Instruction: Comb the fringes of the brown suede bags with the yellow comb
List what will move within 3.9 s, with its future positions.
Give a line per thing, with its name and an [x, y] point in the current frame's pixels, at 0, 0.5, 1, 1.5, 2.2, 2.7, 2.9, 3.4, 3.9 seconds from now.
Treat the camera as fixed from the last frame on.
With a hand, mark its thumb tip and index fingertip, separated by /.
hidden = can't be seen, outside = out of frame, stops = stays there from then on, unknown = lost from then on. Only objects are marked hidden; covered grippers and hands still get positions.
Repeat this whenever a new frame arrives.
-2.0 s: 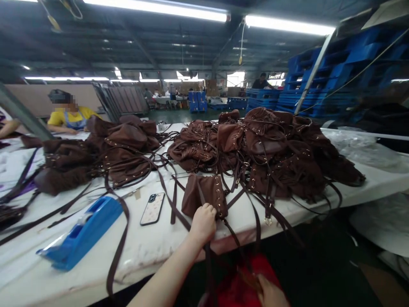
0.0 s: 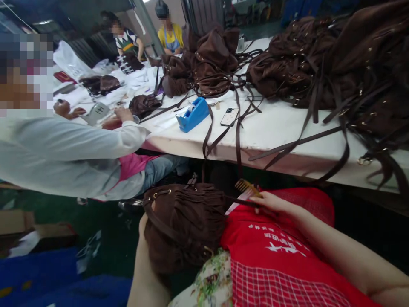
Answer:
yellow wide-tooth comb: [247, 188] [245, 169] [223, 203] [238, 166] [226, 192] [243, 176] [244, 170] [245, 166] [241, 184]
brown suede fringed bag: hidden [229, 191] [230, 181] [229, 186] [216, 202] [217, 196] [221, 197] [229, 200] [230, 199]
right hand: [251, 199]/[253, 209] [243, 178]/[242, 176] [234, 204]/[227, 198] [247, 174]/[237, 166] [231, 198]/[233, 197] [246, 187]/[244, 189] [247, 182]/[244, 184] [248, 175]/[248, 177] [250, 192]/[250, 195]

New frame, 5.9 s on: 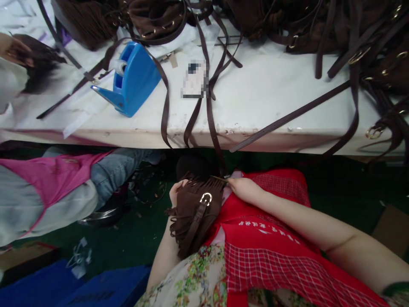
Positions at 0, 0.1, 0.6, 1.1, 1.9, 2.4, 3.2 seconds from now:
yellow wide-tooth comb: [220, 179] [234, 172] [221, 177] [214, 186] [200, 168] [203, 189] [228, 159]
brown suede fringed bag: [197, 213] [195, 215] [187, 216] [169, 212] [185, 208] [187, 219] [210, 213]
left hand: [182, 180]/[183, 188] [182, 180]/[181, 189] [185, 199]/[185, 184] [155, 212]/[145, 204] [174, 214]/[171, 205] [132, 203]/[138, 203] [224, 186]/[227, 192]
right hand: [233, 184]/[229, 182] [243, 178]/[241, 177] [236, 188]/[232, 189] [222, 204]/[208, 204] [204, 196]/[199, 172] [217, 209]/[210, 208] [235, 184]/[230, 180]

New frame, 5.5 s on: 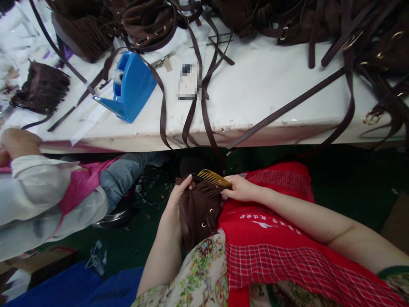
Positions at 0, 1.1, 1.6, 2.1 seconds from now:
yellow wide-tooth comb: [215, 179] [236, 156] [221, 179] [248, 162]
brown suede fringed bag: [199, 215] [209, 215] [213, 207] [210, 205]
left hand: [192, 176]/[193, 185] [229, 200]/[233, 207] [227, 198]/[228, 207] [210, 177]/[205, 171]
right hand: [222, 192]/[224, 196] [242, 172]/[241, 171] [233, 188]/[233, 188] [256, 170]/[255, 172]

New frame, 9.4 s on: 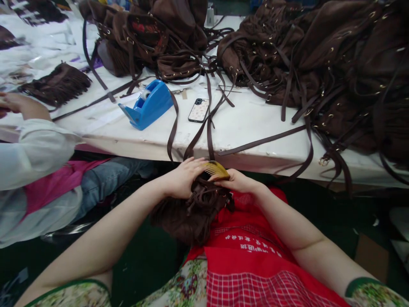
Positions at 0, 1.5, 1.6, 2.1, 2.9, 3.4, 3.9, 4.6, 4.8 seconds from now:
yellow wide-tooth comb: [217, 171] [253, 165] [247, 166] [251, 174] [273, 190] [249, 174] [225, 186] [236, 182] [237, 175]
brown suede fringed bag: [192, 211] [220, 215] [220, 216] [220, 217] [220, 213] [217, 210] [207, 218] [212, 221] [213, 223]
left hand: [195, 193]/[206, 175] [224, 196]/[228, 187] [226, 198]/[228, 194] [223, 198]/[225, 195] [223, 191]/[224, 193] [214, 175]/[217, 185] [189, 200]/[200, 200] [229, 209]/[227, 205] [236, 211]/[235, 214]
right hand: [217, 184]/[210, 182] [242, 185]/[241, 184] [242, 187]/[239, 184] [246, 193]/[243, 192] [266, 209]/[259, 210] [242, 185]/[240, 172] [225, 199]/[220, 196] [236, 194]/[233, 194] [236, 191]/[233, 191]

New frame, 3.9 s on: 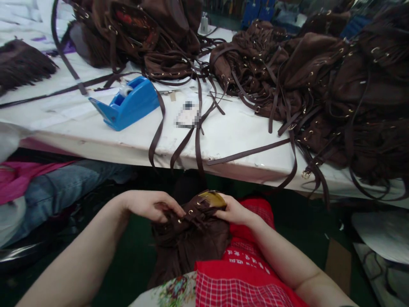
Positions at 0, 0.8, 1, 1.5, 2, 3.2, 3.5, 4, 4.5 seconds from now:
yellow wide-tooth comb: [212, 200] [224, 195] [226, 188] [236, 186] [225, 193] [219, 198] [230, 196] [220, 206] [223, 198]
brown suede fringed bag: [190, 239] [196, 243] [197, 245] [204, 243] [203, 239] [202, 240] [202, 239] [204, 239] [203, 234]
left hand: [171, 219]/[183, 218] [217, 229]/[214, 222] [224, 229]/[222, 232] [219, 219]/[225, 219] [220, 214]/[223, 218] [228, 217]/[223, 233] [234, 234]/[227, 237] [223, 215]/[222, 223] [228, 216]/[226, 225]
right hand: [212, 214]/[206, 211] [225, 209]/[221, 209] [224, 206]/[221, 205] [235, 199]/[234, 197] [229, 211]/[226, 208] [228, 206]/[229, 207] [232, 202]/[234, 206] [232, 212]/[231, 214] [229, 203]/[231, 206]

